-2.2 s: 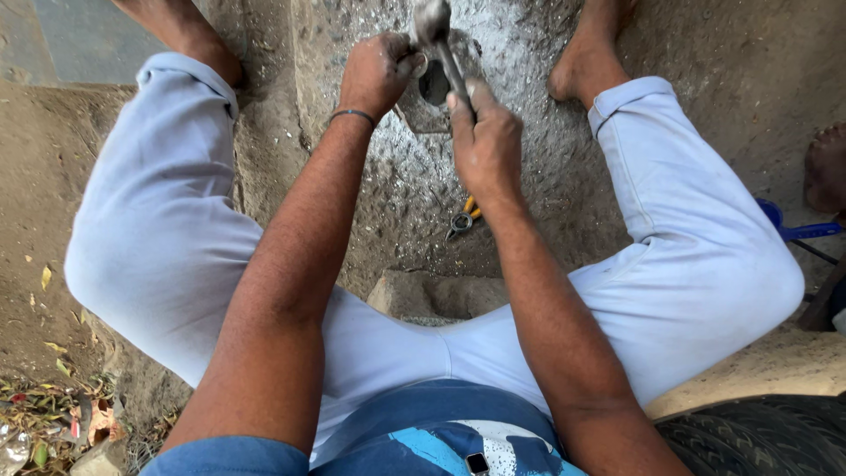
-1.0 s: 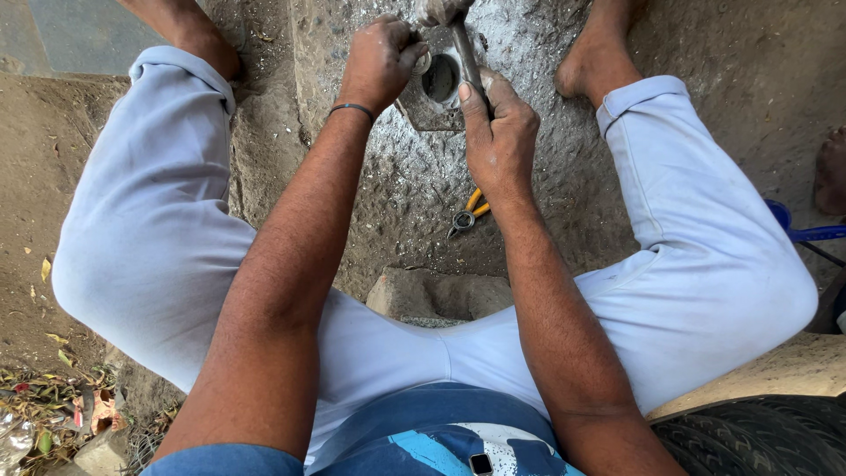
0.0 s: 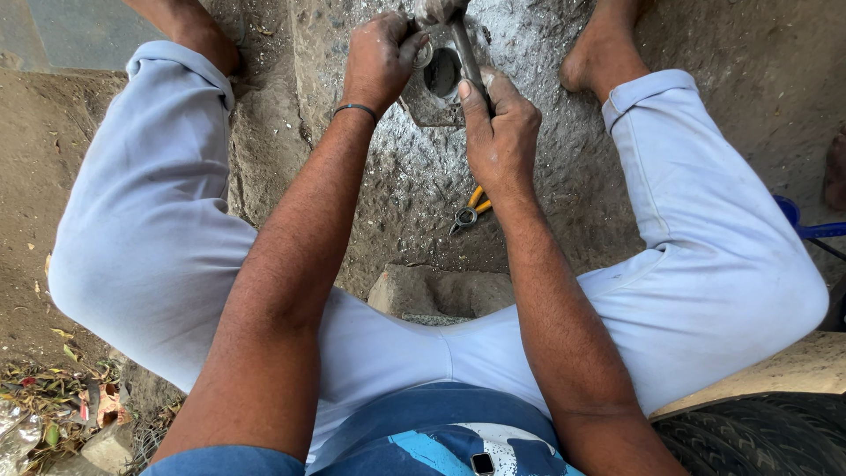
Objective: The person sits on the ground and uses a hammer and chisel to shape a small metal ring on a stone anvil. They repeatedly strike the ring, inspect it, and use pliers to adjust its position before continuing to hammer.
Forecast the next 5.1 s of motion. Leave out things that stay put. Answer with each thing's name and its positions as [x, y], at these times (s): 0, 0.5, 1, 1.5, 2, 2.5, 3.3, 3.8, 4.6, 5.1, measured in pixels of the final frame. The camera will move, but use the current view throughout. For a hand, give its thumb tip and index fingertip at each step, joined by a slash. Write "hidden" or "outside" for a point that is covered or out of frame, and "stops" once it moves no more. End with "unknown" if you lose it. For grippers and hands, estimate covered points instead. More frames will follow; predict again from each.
ball-peen hammer: [467, 57] [468, 57] [467, 58] [479, 42] [508, 33] [474, 47] [452, 69] [482, 65] [487, 60] [481, 64]
left hand: [426, 32]/[414, 36] [428, 36]/[419, 41] [428, 40]/[417, 46] [430, 37]/[419, 34] [426, 38]/[416, 39] [427, 38]/[418, 31] [428, 45]/[420, 32] [414, 23]/[406, 11] [412, 71]/[408, 54] [388, 42]/[394, 23]
right hand: [461, 84]/[463, 80] [472, 84]/[472, 76] [467, 86]/[469, 76] [479, 76]/[480, 56] [494, 58]/[492, 48] [471, 78]/[471, 65] [451, 92]/[453, 98] [471, 87]/[468, 85] [477, 83]/[473, 77] [472, 91]/[470, 80]

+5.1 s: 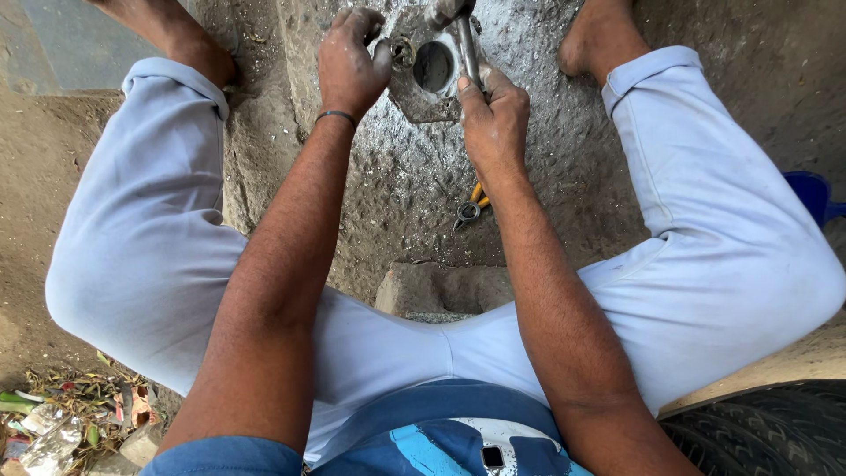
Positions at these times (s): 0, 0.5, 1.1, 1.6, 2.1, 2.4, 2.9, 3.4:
ball-peen hammer: [469, 56] [467, 58] [465, 64] [456, 76] [408, 146] [425, 119] stops
left hand: [378, 40]/[382, 20] [398, 55]/[387, 35] [392, 50]/[394, 23] [375, 28]/[377, 17] outside outside outside outside
right hand: [462, 84]/[460, 73] [458, 85]/[456, 81] [459, 87]/[456, 88] [448, 98]/[454, 114] [421, 116]/[422, 119] [424, 61]/[435, 59] [423, 34]/[438, 36] [419, 42]/[429, 32]

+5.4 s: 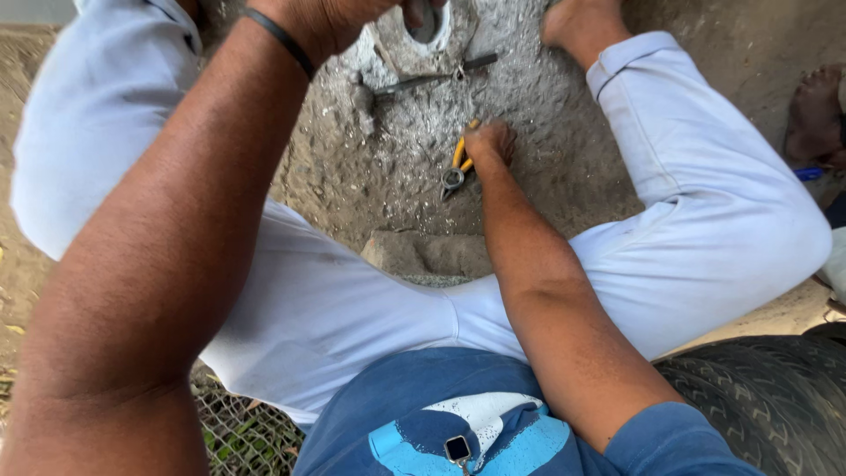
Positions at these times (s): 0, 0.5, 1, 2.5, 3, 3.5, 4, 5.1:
yellow-handled pliers: [461, 163] [473, 160] [487, 103] [496, 60] [498, 48] [522, 27] [523, 16] [500, 47]
right hand: [462, 121]/[484, 127] [463, 143]/[481, 146] [499, 129]/[512, 133] [492, 134]/[464, 129] [488, 116]/[473, 122] [496, 78]/[486, 86] [489, 74]/[508, 71] [485, 112]/[465, 125]

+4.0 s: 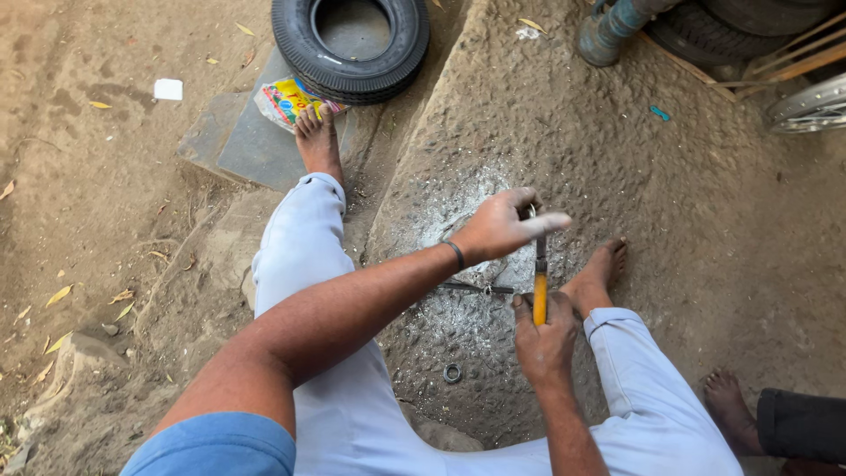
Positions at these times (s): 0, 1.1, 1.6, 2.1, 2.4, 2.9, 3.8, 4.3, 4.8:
yellow-handled pliers: [541, 275] [521, 285] [515, 288] [514, 291] [517, 292] [515, 295] [485, 329] [487, 342] [533, 298]
small metal bearing ring: [531, 212] [526, 231] [516, 222] hidden hidden hidden hidden [509, 225] [508, 226]
left hand: [561, 222]/[536, 225] [550, 223]/[522, 227] [547, 222]/[513, 230] [545, 219]/[521, 236] [545, 217]/[526, 236] [539, 223]/[518, 240] unknown
right hand: [514, 300]/[525, 303] [510, 318]/[494, 323] [494, 313]/[494, 318] [501, 330]/[485, 339] [500, 327]/[489, 330] [503, 333]/[485, 335] [477, 349]/[486, 346] [491, 369]/[497, 362] [522, 339]/[512, 326]

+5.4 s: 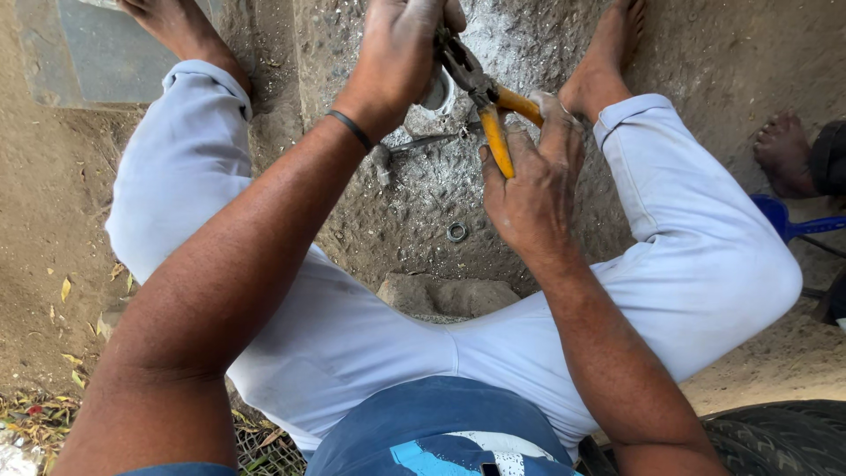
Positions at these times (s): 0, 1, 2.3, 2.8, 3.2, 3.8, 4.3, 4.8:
ball-peen hammer: [423, 141] [423, 141] [423, 141] [423, 141] [423, 141] [423, 141] [423, 141] [438, 134]
yellow-handled pliers: [489, 99] [472, 116] [459, 141] [439, 213] [444, 183] stops
small metal bearing ring: [443, 42] hidden hidden hidden hidden [435, 155] stops
left hand: outside/[450, 22] [461, 24]/[453, 57] unknown
right hand: [483, 161]/[504, 131] [478, 160]/[500, 132] [469, 162]/[471, 146] [455, 202]/[466, 196] [420, 160]/[431, 151] [450, 142]/[446, 145] [430, 115]/[425, 122] [401, 153]/[392, 133]

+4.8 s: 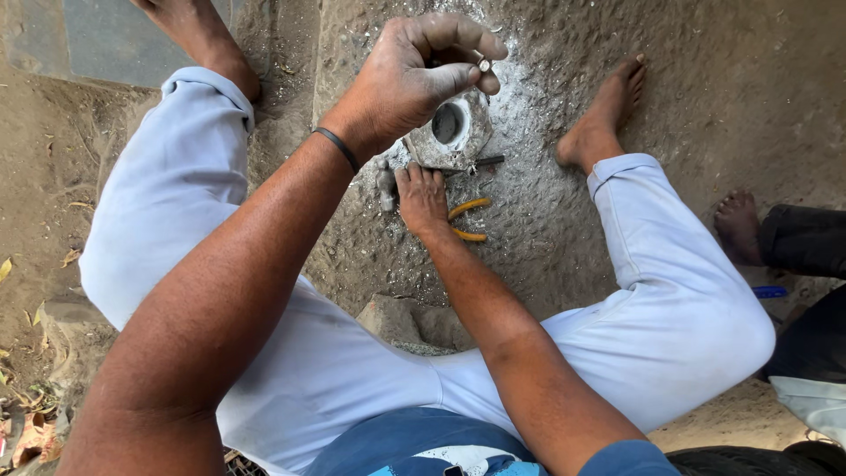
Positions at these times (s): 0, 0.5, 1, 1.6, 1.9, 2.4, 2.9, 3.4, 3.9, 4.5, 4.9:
ball-peen hammer: [443, 169] [442, 196] [481, 231] [468, 207] [459, 193] [444, 181] [445, 183] [448, 181] [443, 183] [445, 182] [447, 178]
thin metal chisel: [484, 66] [449, 51] [444, 70] [408, 109] [418, 126] hidden hidden hidden hidden hidden hidden
left hand: [471, 72]/[492, 57] [481, 54]/[479, 57] [453, 82]/[456, 70] [408, 129]/[406, 120] [424, 133]/[419, 125] [419, 135]/[416, 129] stops
right hand: [404, 182]/[397, 161] [407, 193]/[410, 193] [468, 202]/[468, 218] [454, 183]/[457, 204] [455, 176]/[448, 193] [438, 161]/[434, 181] [438, 162]/[432, 184] [442, 161]/[434, 180] [435, 161]/[430, 183] [438, 158]/[431, 179] [442, 155]/[434, 176]

